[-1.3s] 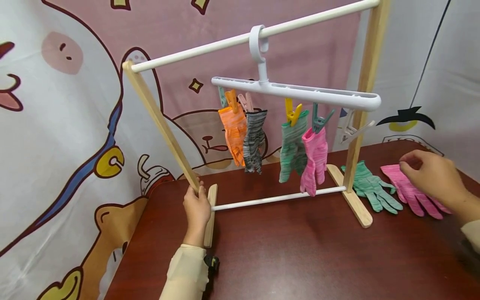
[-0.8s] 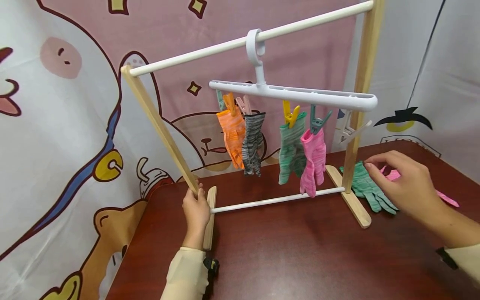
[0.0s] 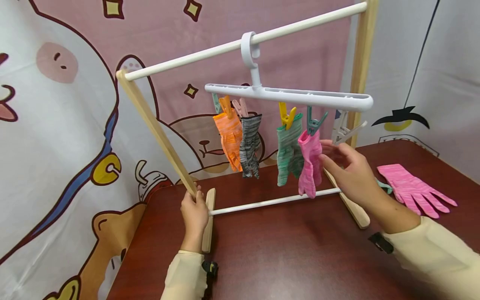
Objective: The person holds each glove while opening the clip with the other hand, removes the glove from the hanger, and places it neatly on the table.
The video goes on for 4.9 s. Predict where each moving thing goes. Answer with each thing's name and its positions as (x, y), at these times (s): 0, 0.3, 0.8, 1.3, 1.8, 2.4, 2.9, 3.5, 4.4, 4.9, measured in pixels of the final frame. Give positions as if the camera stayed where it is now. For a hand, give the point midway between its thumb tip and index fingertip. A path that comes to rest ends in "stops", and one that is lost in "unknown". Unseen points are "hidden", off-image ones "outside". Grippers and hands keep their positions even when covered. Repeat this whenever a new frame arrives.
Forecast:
pink glove: (311, 162) (307, 163) (304, 171) (309, 173) (310, 173) (309, 176) (308, 178) (310, 180) (308, 181) (306, 179)
left hand: (203, 187) (202, 187) (202, 188) (192, 180) (243, 148) (303, 124) (314, 125) (318, 126) (314, 124) (277, 133)
right hand: (325, 150) (318, 153) (314, 166) (321, 168) (323, 168) (321, 170) (320, 171) (318, 169) (316, 170) (315, 171)

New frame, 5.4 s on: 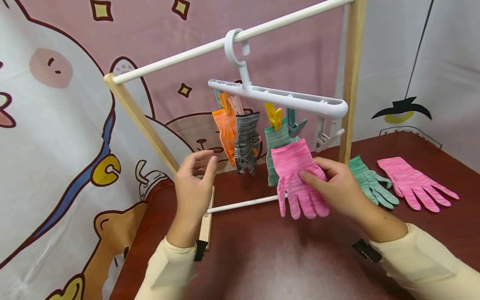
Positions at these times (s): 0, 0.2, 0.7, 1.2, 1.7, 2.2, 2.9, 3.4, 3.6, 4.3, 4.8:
pink glove: (299, 178) (298, 178) (297, 181) (296, 182) (290, 184) (302, 201) (321, 218) (331, 227) (332, 227) (337, 226) (337, 226)
left hand: (219, 154) (200, 159) (176, 172) (193, 182) (197, 188) stops
right hand: (305, 170) (305, 172) (304, 173) (304, 177) (301, 178) (313, 195) (329, 207) (340, 213) (341, 214) (349, 218) (349, 214)

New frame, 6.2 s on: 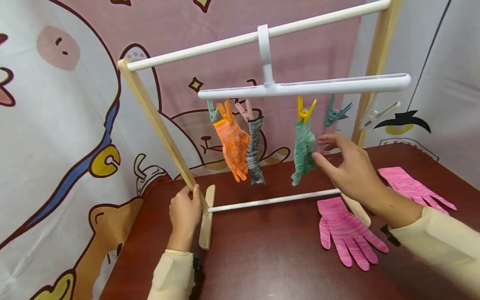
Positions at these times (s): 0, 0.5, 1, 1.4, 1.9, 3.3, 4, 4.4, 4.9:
left hand: (202, 188) (202, 188) (202, 188) (202, 188) (202, 188) (276, 131) (311, 111) (315, 111) (316, 110)
right hand: (323, 148) (310, 149) (312, 148) (319, 144) (318, 147) (321, 152) stops

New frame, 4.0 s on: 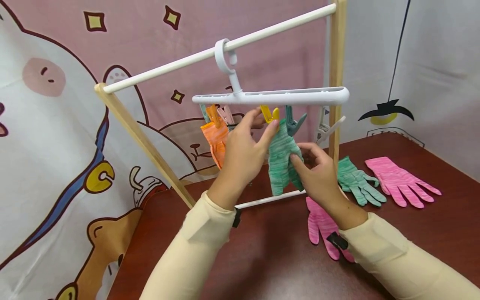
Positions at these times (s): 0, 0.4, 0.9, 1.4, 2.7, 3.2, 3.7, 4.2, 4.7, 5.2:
left hand: (277, 114) (280, 114) (281, 113) (281, 116) (281, 117) (238, 137) (177, 167) (185, 179) (188, 184) (191, 187)
right hand: (297, 151) (297, 152) (297, 152) (297, 152) (297, 155) (295, 157) (294, 158) (294, 159) stops

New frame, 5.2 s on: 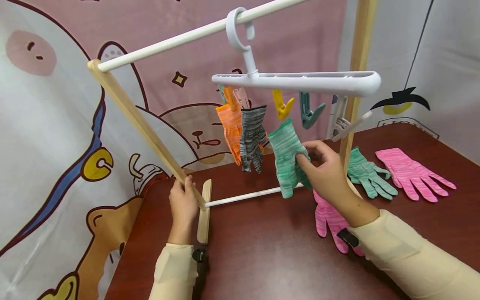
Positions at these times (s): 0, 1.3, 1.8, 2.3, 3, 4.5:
green glove: (289, 157) (283, 180) (284, 191) (287, 204) (304, 219) (295, 222)
right hand: (303, 151) (295, 172) (294, 181) (294, 195) (301, 203) (304, 210)

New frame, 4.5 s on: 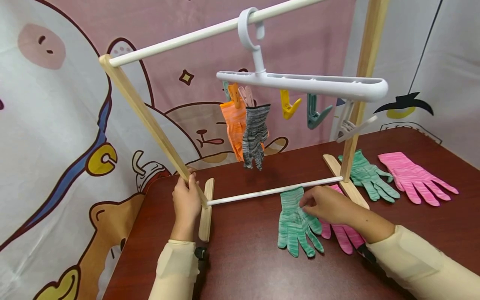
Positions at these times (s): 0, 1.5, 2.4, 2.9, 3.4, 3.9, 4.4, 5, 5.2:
right hand: (306, 210) (297, 178) (274, 134) (274, 120) (273, 119) (270, 126) (272, 123) (266, 127) (265, 128)

